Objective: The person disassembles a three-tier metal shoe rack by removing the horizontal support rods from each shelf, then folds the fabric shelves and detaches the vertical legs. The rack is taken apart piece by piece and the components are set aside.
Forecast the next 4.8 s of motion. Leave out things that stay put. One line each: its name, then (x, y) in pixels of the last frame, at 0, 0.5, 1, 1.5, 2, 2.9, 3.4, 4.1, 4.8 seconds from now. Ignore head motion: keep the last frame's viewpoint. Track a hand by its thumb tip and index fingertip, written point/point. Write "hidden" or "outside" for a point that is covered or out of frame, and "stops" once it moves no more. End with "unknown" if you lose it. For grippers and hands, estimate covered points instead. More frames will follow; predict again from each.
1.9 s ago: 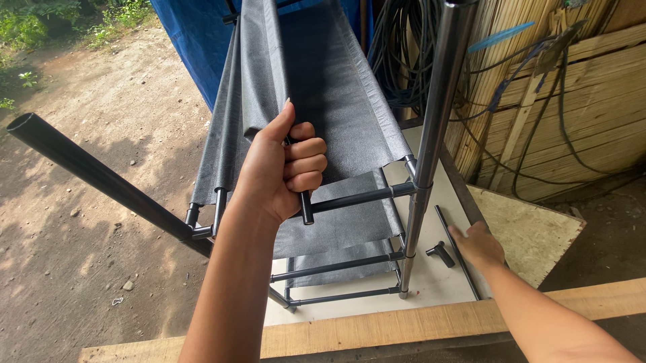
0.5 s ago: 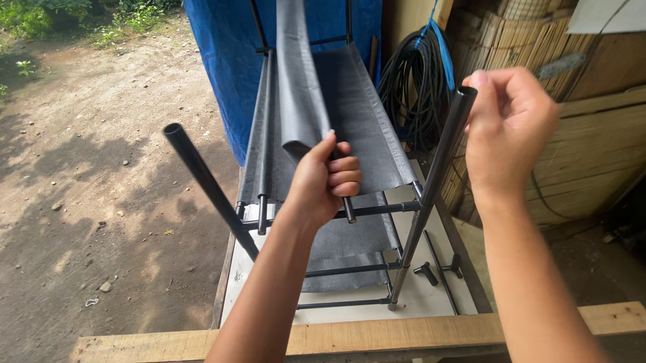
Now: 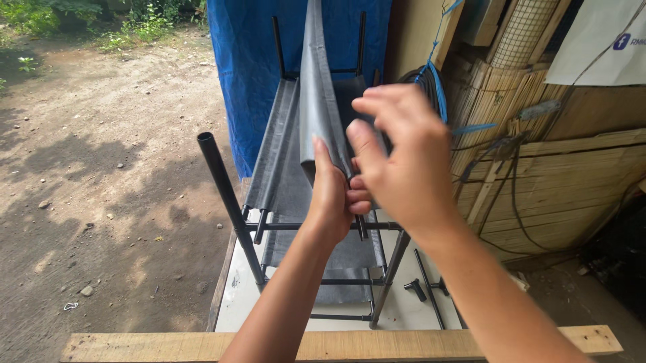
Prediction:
gray fabric shelf with side rods: (319, 101) (327, 106) (322, 137) (322, 107) (331, 120) (322, 106) (344, 113) (332, 69) (327, 60)
left hand: (313, 139)/(359, 167) (345, 156)/(356, 214) (296, 173)/(282, 176) (315, 146)/(323, 163) (297, 156)/(289, 170) (282, 124)/(286, 143) (336, 162)/(328, 165) (306, 121)/(306, 125) (305, 108)/(331, 122)
right hand: (360, 132)/(367, 112) (346, 154)/(361, 138) (352, 171)/(357, 163) (321, 157)/(332, 182) (360, 151)/(353, 147) (376, 110)/(368, 105) (373, 153)/(370, 143) (382, 116)/(374, 112) (358, 117)/(358, 96)

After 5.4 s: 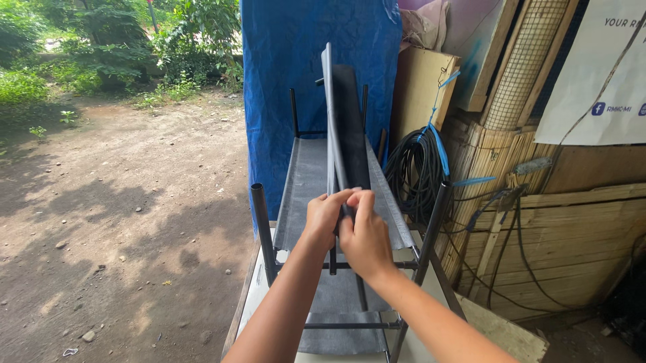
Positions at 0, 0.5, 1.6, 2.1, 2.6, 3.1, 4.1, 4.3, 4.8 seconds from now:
gray fabric shelf with side rods: (343, 136) (342, 120) (302, 138) (375, 106) (389, 62) outside (357, 171) (351, 173) (338, 173)
short black metal rod: hidden hidden hidden (491, 205) (481, 186) (404, 137) (309, 251) (311, 249) (308, 216)
black plastic corner connector: hidden hidden hidden (454, 240) (450, 227) (391, 237) (241, 261) (238, 244) (238, 190)
left hand: (350, 191)/(351, 198) (308, 169)/(301, 164) (254, 147)/(262, 125) (286, 106)/(249, 45) (444, 133)/(433, 115) (424, 145)/(400, 136) (382, 226)/(355, 241) (378, 251)/(351, 248) (368, 245)/(357, 234)
right hand: (349, 216)/(354, 201) (376, 166)/(378, 156) (413, 163)/(397, 106) (416, 122)/(427, 119) (419, 77)/(441, 72) outside/(382, 21) (359, 164)/(357, 168) (362, 172)/(367, 184) (371, 190)/(373, 192)

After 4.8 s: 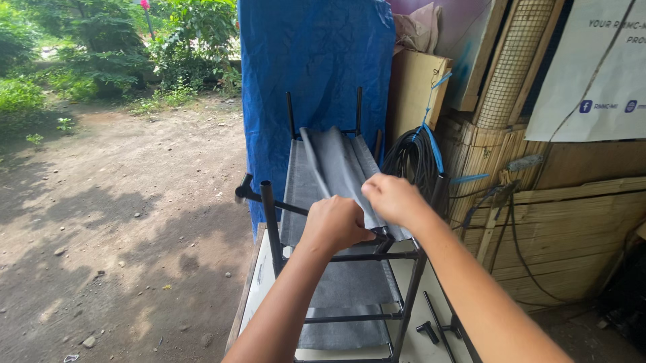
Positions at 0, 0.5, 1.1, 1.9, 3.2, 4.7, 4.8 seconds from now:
gray fabric shelf with side rods: (338, 173) (334, 166) (321, 192) (319, 181) stops
short black metal rod: (311, 214) (324, 187) (342, 131) (349, 127) (352, 125) (360, 122) (361, 118)
black plastic corner connector: (245, 190) (264, 150) (291, 57) (300, 49) (309, 46) (308, 51) (306, 42)
left hand: (368, 240)/(357, 230) (374, 205)/(385, 189) (340, 112)/(357, 132) (332, 84)/(340, 127) (372, 111)/(351, 134) (359, 101)/(362, 143) (356, 98)/(360, 139)
right hand: (370, 188)/(372, 191) (399, 190)/(381, 209) (377, 193)/(382, 194) (413, 187)/(394, 187) (416, 186)/(394, 189) (413, 184)/(396, 188) (412, 181)/(395, 186)

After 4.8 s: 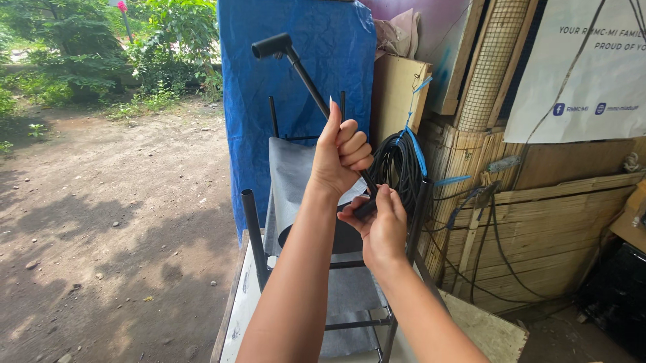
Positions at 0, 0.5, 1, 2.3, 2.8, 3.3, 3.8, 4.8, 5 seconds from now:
gray fabric shelf with side rods: (298, 187) (301, 189) (293, 195) (305, 196) (295, 195) (295, 190) (287, 194) stops
short black metal rod: (333, 123) (348, 108) (340, 120) (321, 137) (316, 140) (330, 142) (346, 158) (343, 191) (345, 194)
black plastic corner connector: (273, 46) (295, 18) (289, 27) (266, 58) (265, 60) (296, 63) (375, 99) (374, 115) (375, 115)
left hand: (327, 103)/(333, 144) (351, 124)/(380, 126) (355, 131)/(366, 152) (360, 135)/(325, 146) (341, 118)/(337, 150) (330, 108)/(341, 132) (356, 129)/(361, 137) (368, 139)/(364, 161) (375, 148)/(367, 167)
right hand: (387, 185)/(370, 191) (395, 181)/(375, 181) (359, 193)/(355, 191) (375, 198)/(365, 197) (367, 195)/(353, 198) (378, 206)/(363, 205) (379, 129)/(400, 112) (354, 111)/(370, 100) (342, 119)/(372, 111)

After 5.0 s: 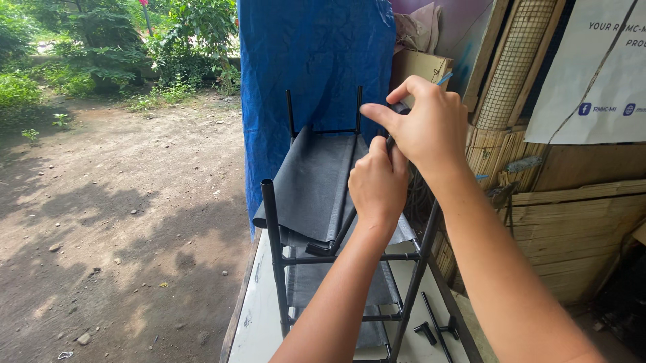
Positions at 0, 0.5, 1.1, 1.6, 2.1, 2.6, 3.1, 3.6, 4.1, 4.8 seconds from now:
gray fabric shelf with side rods: (311, 187) (310, 186) (311, 178) (325, 181) (333, 179) (340, 185) (339, 176) (317, 182) (323, 182) (321, 173)
short black metal rod: (365, 187) (366, 185) (391, 133) (405, 134) (389, 132) (394, 120) (373, 114) (377, 128) (377, 127) (403, 109)
black plastic corner connector: (401, 109) (424, 119) hidden hidden hidden (383, 162) (397, 127) (418, 138) (404, 136) (384, 133)
left hand: (398, 142)/(389, 161) (400, 137)/(388, 160) (369, 98)/(368, 95) (386, 214)/(379, 201) (401, 212)/(388, 220) (403, 198)/(395, 204) (384, 187)/(378, 197) (375, 203)/(364, 207) (401, 195)/(376, 218) (395, 187)/(379, 196)
right hand: (367, 112)/(397, 105) (420, 106)/(413, 86) (388, 143)/(382, 157) (408, 136)/(399, 145) (383, 124)/(380, 159) (417, 97)/(402, 139) (397, 113)/(405, 96) (397, 134)/(385, 138) (377, 121)/(366, 157) (423, 85)/(400, 127)

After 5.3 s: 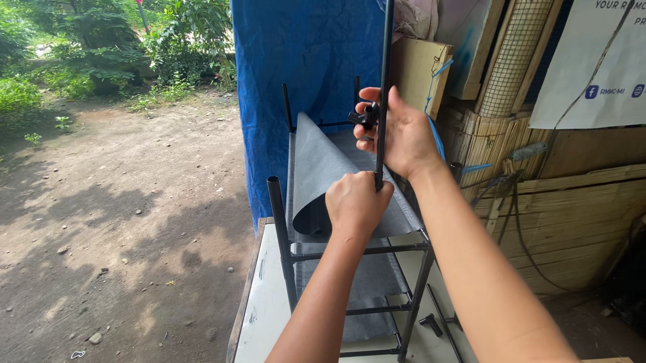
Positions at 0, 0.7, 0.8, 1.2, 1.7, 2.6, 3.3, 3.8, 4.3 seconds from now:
gray fabric shelf with side rods: (321, 169) (326, 174) (325, 172) (322, 176) (311, 172) (308, 175) stops
short black metal rod: (385, 93) (374, 95) (381, 95) (375, 100) (375, 123) (381, 100) (363, 101) (382, 93) (388, 93)
black plastic corner connector: (364, 117) (368, 142) (376, 141) (416, 126) hidden hidden (386, 201) stops
left hand: (385, 183)/(374, 193) (400, 195)/(380, 194) (399, 196)/(378, 195) (393, 195)/(380, 195) (367, 207)/(358, 205) (379, 186)/(367, 192) (368, 186)/(360, 198) (367, 186)/(364, 190) (377, 182)/(366, 195)
right hand: (399, 89)/(371, 101) (386, 114)/(372, 130) (386, 113)/(373, 128) (393, 130)/(389, 120) (370, 191)/(372, 186) (385, 95)/(375, 114) (372, 91)/(357, 110) (378, 84)/(382, 110) (395, 83)/(378, 105)

